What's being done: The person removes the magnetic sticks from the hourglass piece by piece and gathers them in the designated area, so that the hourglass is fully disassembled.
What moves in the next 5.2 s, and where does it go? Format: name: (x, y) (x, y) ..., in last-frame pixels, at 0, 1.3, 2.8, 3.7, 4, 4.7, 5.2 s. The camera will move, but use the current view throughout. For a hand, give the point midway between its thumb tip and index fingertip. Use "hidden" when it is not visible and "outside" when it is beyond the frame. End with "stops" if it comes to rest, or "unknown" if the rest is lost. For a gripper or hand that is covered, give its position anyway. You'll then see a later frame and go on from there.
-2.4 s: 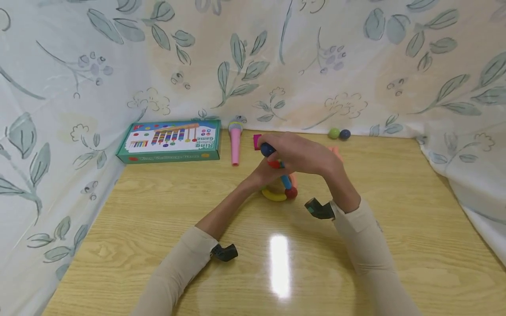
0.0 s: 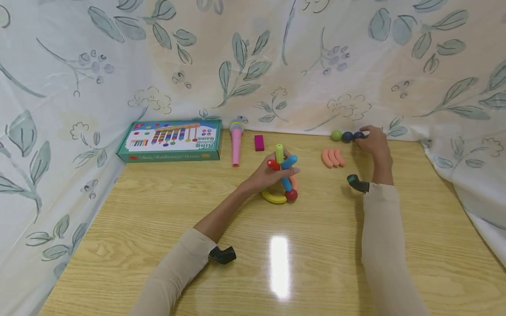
blue magnetic stick: (289, 162) (289, 162) (289, 162) (289, 162) (289, 162) (288, 162) (297, 144)
right hand: (363, 135) (365, 137) (364, 134) (294, 166) (290, 167) (290, 167) (297, 149)

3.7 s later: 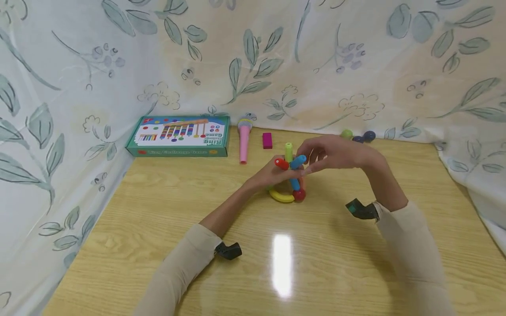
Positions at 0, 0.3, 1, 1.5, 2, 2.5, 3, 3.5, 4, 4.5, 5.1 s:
blue magnetic stick: (298, 162) (299, 161) (298, 162) (308, 143) (336, 150) (345, 182) stops
lime green magnetic stick: (289, 152) (289, 152) (289, 152) (289, 152) (289, 152) (289, 152) (289, 152) (289, 152) (289, 151) (301, 135) (318, 139)
right hand: (304, 166) (299, 166) (300, 166) (308, 149) (337, 154) (346, 183) (346, 179) (317, 161) (293, 154) (300, 141) (319, 145)

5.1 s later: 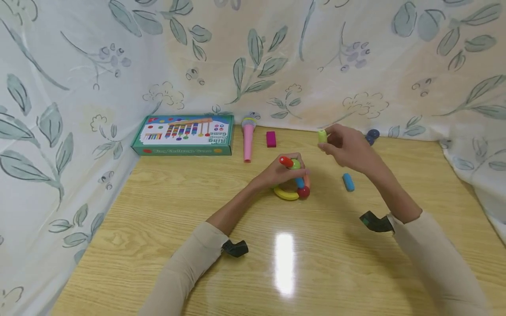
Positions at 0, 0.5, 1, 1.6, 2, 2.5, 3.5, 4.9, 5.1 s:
lime green magnetic stick: (323, 138) (351, 169) (352, 175) (354, 182) stops
red magnetic stick: (286, 162) (286, 162) (286, 162) (286, 162) (286, 147) (339, 155) (362, 182) stops
left hand: (307, 173) (307, 173) (306, 173) (307, 172) (309, 167) (308, 172) (308, 172) (295, 170) (295, 170)
right hand: (323, 144) (358, 177) unknown

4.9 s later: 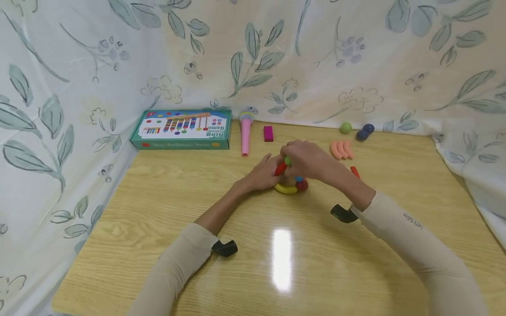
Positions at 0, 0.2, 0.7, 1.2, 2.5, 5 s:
green magnetic ball: (289, 161) (289, 160) (288, 160) (295, 158) (340, 114) (378, 132)
right hand: (289, 166) (289, 167) (290, 163) (292, 165) (335, 117) (373, 133)

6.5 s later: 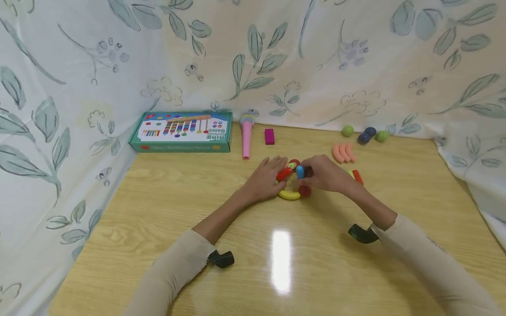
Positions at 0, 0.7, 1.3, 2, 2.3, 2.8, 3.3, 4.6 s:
blue magnetic stick: (300, 172) (341, 153) (366, 174) (365, 181) (365, 181) (363, 185) stops
lime green magnetic stick: (293, 165) (293, 165) (293, 165) (293, 165) (293, 165) (293, 165) (293, 165) (310, 149)
right hand: (302, 181) (338, 154) (371, 172) (365, 174) (365, 175) (347, 165) (298, 168) (310, 156)

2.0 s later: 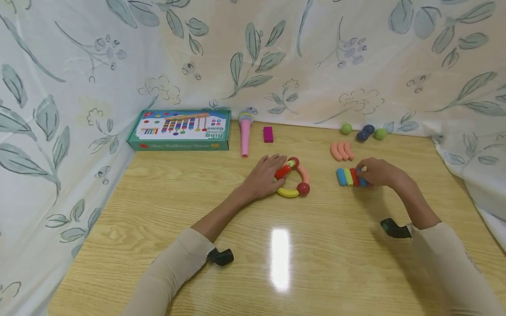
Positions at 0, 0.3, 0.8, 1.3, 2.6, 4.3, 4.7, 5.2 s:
lime green magnetic stick: (291, 163) (291, 163) (291, 163) (291, 163) (308, 148) hidden hidden (367, 180)
right hand: (363, 172) (363, 173) (345, 163) (297, 167) (308, 155) unknown

